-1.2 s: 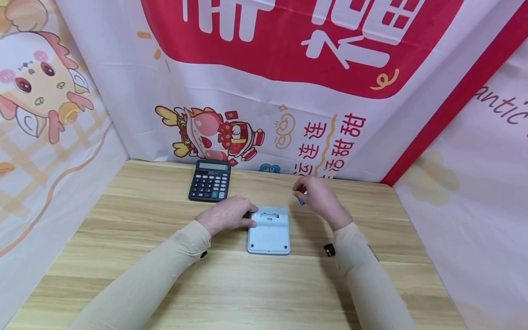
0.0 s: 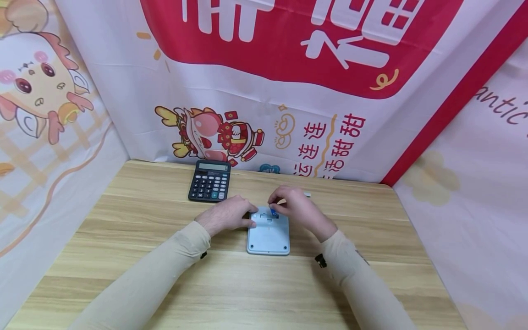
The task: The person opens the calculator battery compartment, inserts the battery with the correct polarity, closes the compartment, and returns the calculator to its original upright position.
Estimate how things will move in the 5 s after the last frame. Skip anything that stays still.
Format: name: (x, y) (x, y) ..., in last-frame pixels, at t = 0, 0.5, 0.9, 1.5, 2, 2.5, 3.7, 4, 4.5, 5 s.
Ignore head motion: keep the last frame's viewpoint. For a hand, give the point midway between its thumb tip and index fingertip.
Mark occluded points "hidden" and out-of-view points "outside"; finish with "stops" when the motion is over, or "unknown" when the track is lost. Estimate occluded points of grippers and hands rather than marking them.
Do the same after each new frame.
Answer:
right hand: (266, 205) (261, 211) (259, 214) (261, 215) (261, 216) (262, 216) (289, 193) (293, 194) (295, 196) (297, 193)

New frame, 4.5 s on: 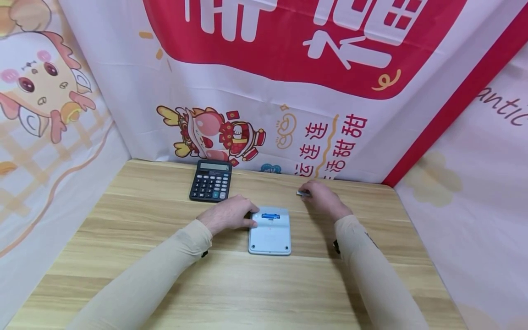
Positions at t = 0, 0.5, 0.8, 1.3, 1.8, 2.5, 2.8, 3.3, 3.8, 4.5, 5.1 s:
light blue battery cover: (303, 192) (300, 192) (298, 192) (292, 195) (284, 199) (276, 206) (273, 210) (269, 212) (268, 213) stops
right hand: (296, 196) (299, 194) (297, 193) (291, 196) (283, 200) (276, 209) (273, 211) (268, 214) (266, 217) stops

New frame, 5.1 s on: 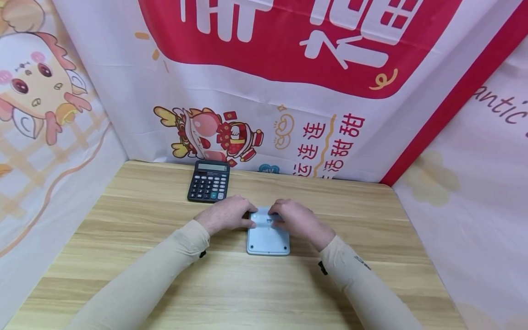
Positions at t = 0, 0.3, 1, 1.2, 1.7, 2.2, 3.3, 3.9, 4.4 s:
light blue calculator: (268, 232) (268, 231) (267, 230) (268, 229) (268, 222) (264, 212) (265, 191) (260, 188) (271, 197)
light blue battery cover: (267, 217) (269, 217) (270, 216) (271, 214) (273, 208) (273, 202) hidden hidden hidden
left hand: (253, 220) (253, 218) (249, 225) (248, 227) (251, 215) (251, 202) (252, 200) (263, 209) (259, 207)
right hand: (267, 221) (269, 221) (270, 221) (271, 220) (273, 213) (271, 204) (273, 185) (279, 183) (282, 177)

